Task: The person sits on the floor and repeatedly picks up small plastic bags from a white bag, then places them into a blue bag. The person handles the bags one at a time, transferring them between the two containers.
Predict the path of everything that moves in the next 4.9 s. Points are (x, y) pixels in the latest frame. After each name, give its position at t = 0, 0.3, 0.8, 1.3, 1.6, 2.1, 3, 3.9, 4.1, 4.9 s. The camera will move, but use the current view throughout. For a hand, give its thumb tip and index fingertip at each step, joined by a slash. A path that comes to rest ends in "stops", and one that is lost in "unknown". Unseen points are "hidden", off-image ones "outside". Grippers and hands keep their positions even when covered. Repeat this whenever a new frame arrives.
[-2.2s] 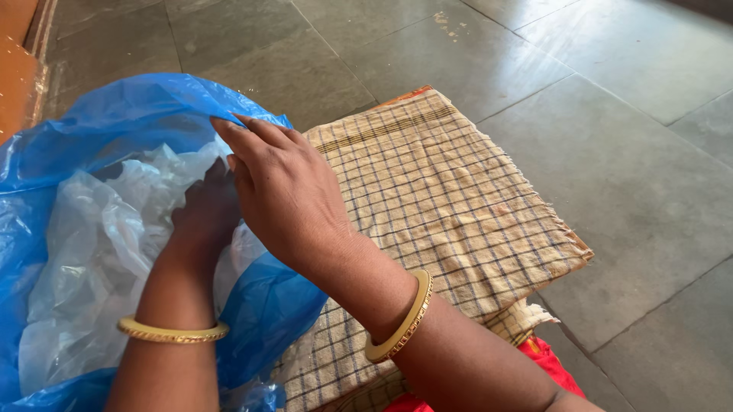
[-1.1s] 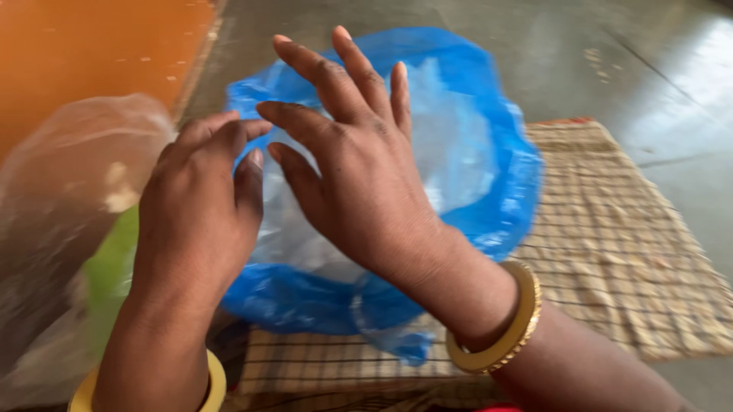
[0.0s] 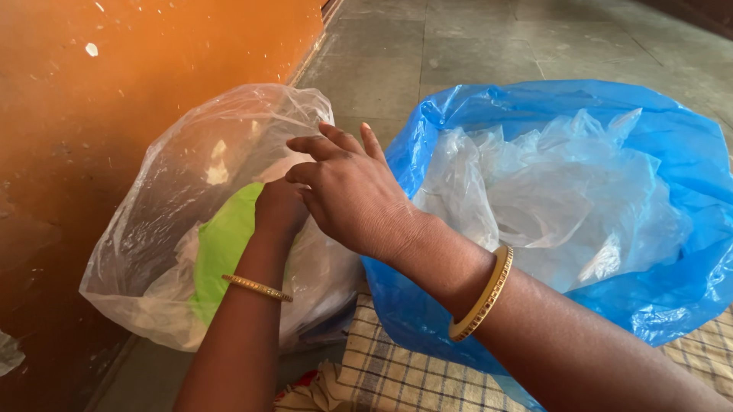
large blue plastic bag: (555, 223) (555, 223) (555, 223) (555, 223) (555, 223) (555, 223) (527, 211) (527, 207) (515, 204) (558, 214)
small translucent white plastic bag: (281, 169) (272, 143) (371, 114) (529, 165) (544, 181) (538, 207) (414, 224) (442, 191) (427, 195) hidden
left hand: (311, 189)/(309, 187) (277, 167)/(276, 156) (368, 184)/(373, 165) (511, 192)/(493, 165) (545, 227)/(552, 171) (553, 221)/(542, 185) (415, 248)/(406, 206) (415, 248)/(417, 207) (403, 251)/(409, 209) (352, 256)/(349, 225)
right hand: (303, 194)/(293, 181) (309, 189)/(288, 139) (396, 165)/(391, 117) (541, 191)/(542, 162) (560, 198)/(553, 176) (547, 214)/(558, 191) (415, 261)/(408, 213) (406, 257)/(395, 207) (402, 274)/(388, 235) (410, 204)/(402, 174)

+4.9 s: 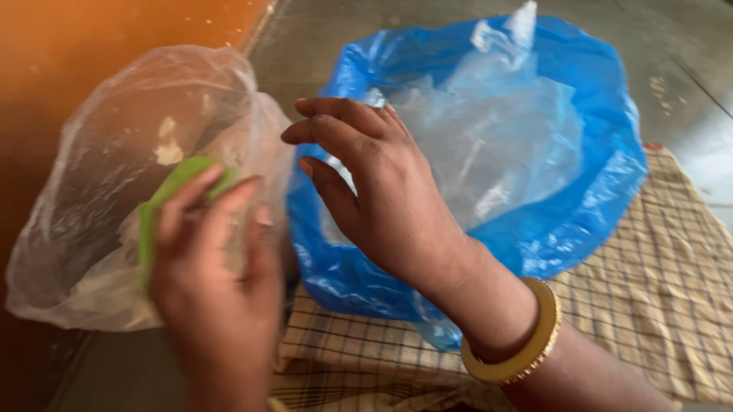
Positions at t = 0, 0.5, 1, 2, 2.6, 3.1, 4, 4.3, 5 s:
green plastic bag: (172, 200) (172, 200) (195, 208) (122, 122) outside outside (278, 78) (411, 75) (512, 114)
left hand: (257, 217)/(249, 188) (217, 204)/(190, 179) (186, 188)/(185, 177) (91, 102)/(68, 112) outside outside (157, 144)/(103, 84) (271, 146)/(245, 102) (259, 173)/(265, 148)
right hand: (307, 164)/(294, 136) (214, 179)/(193, 163) (220, 170)/(204, 159) (248, 167)/(243, 149) (228, 179)/(219, 130) (196, 181)/(209, 137) (258, 104)/(235, 108) (322, 128)/(286, 116) (455, 141)/(455, 132)

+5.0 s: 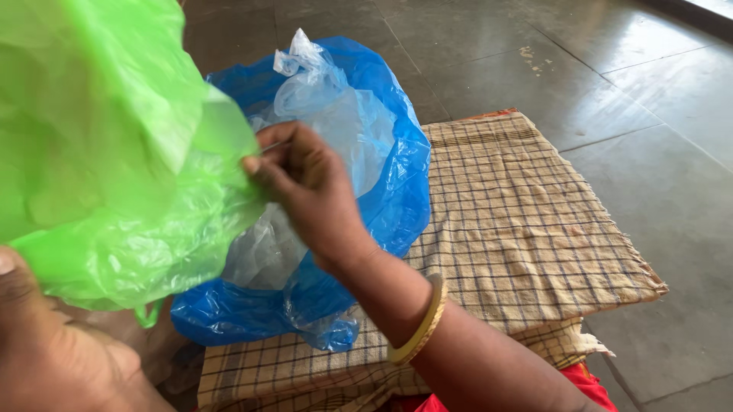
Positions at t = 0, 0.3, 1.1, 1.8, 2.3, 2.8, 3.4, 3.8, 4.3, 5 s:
green plastic bag: (120, 160) (149, 138) (222, 117) (313, 117) (342, 110) (327, 123) (303, 117) (304, 103) (282, 183) (280, 146)
large blue plastic bag: (309, 195) (309, 195) (309, 195) (266, 203) (294, 173) (318, 165) (299, 169) (269, 185) (282, 179) (290, 168)
left hand: (8, 257)/(28, 227) (116, 233)/(79, 213) (177, 170)/(150, 153) (305, 199)/(282, 145) (345, 178)/(350, 149) (360, 137)/(350, 119) (314, 152)/(309, 117) (325, 149)/(319, 101) (309, 143)/(300, 115) (289, 118)/(289, 101)
right hand: (244, 164)/(249, 153) (269, 177)/(269, 141) (327, 158)/(329, 117) (372, 151)/(365, 111) (391, 144)/(383, 92) (420, 128)/(404, 81) (391, 126)/(384, 94) (344, 85)/(321, 53) (325, 105)/(305, 80) (354, 84)/(322, 53)

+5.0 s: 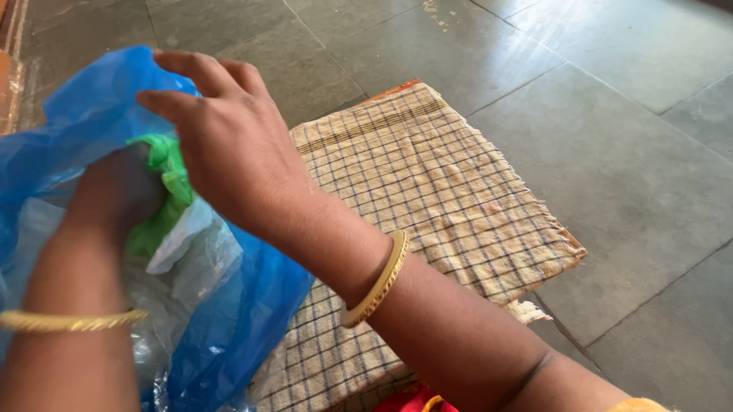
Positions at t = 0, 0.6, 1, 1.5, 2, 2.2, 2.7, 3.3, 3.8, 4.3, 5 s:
green plastic bag: (166, 189) (152, 168) (156, 176) (142, 189) stops
large blue plastic bag: (132, 246) (152, 256) (141, 257) (115, 264) (114, 262) (111, 257) (93, 275) (104, 292) stops
left hand: (168, 155)/(169, 133) (47, 250)/(25, 219) outside (153, 368)/(119, 354) outside/(142, 354) outside/(128, 367) (55, 349)/(46, 304) (131, 330)/(123, 279) outside outside outside
right hand: (202, 121)/(144, 90) (112, 284)/(58, 232) (145, 288)/(111, 255) (166, 308)/(147, 301) outside/(135, 394) outside/(131, 391) outside/(150, 367) (141, 363)/(153, 312) outside outside outside

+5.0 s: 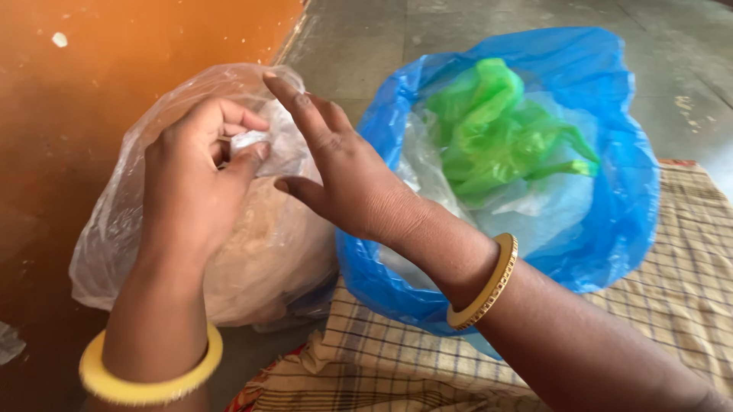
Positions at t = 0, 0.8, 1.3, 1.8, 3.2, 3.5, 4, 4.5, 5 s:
green plastic bag: (498, 135) (498, 135) (498, 135) (489, 112) (497, 129) stops
large blue plastic bag: (504, 183) (483, 182) (501, 173) (491, 174) stops
small crumpled clear plastic bag: (258, 147) (387, 169) (386, 183) hidden hidden hidden hidden hidden hidden
narrow pinkish clear plastic bag: hidden hidden hidden hidden hidden hidden (206, 93) (190, 44) (131, 8)
thin whitish plastic bag: hidden hidden hidden hidden hidden hidden (238, 133) (241, 110) (261, 103)
left hand: (260, 145)/(255, 129) (356, 156)/(378, 134) (370, 148)/(381, 108) (448, 187)/(438, 156) (240, 173)/(241, 165) (278, 197)/(286, 180) (201, 128)/(210, 109) (203, 98)/(202, 75) (162, 58)/(143, 50)
right hand: (280, 186)/(269, 70) (404, 188)/(398, 160) (398, 205)/(376, 188) (482, 176)/(460, 162) (291, 155)/(269, 143) (299, 155)/(279, 144) (300, 153)/(279, 121) (261, 131)/(241, 45) (300, 109)/(268, 40)

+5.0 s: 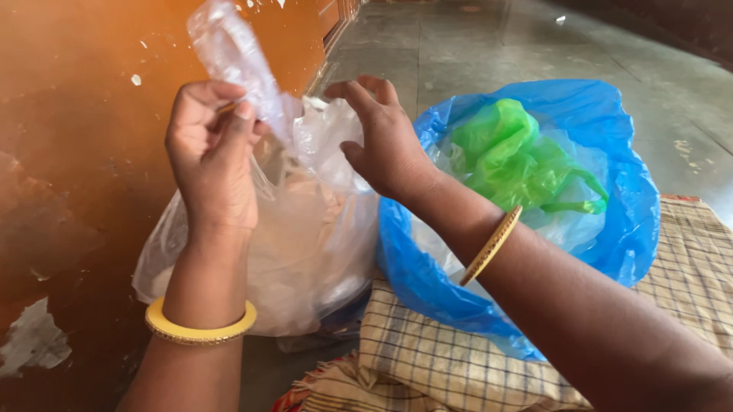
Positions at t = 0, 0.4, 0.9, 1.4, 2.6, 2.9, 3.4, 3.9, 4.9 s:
narrow pinkish clear plastic bag: (238, 69) (438, 56) (552, 78) (571, 71) (461, 120) (545, 107) (548, 171) (538, 184) hidden
thin whitish plastic bag: (330, 143) (454, 138) (572, 153) (589, 142) (555, 170) (555, 170) (555, 170) (555, 170) (507, 177)
left hand: (253, 106)/(241, 99) (450, 137)/(444, 90) (530, 143)/(554, 104) (548, 134)/(566, 106) (468, 159)/(449, 123) (531, 177)/(539, 156) (537, 218)/(531, 183) (511, 208)/(526, 186) (474, 238)/(467, 197)
right hand: (350, 147)/(331, 92) (433, 129)/(469, 23) (565, 151)/(600, 96) (574, 169)/(585, 134) (594, 147)/(603, 96) (577, 139)/(534, 105) (560, 165)/(550, 153) (545, 201)/(553, 142) (534, 192)/(526, 172)

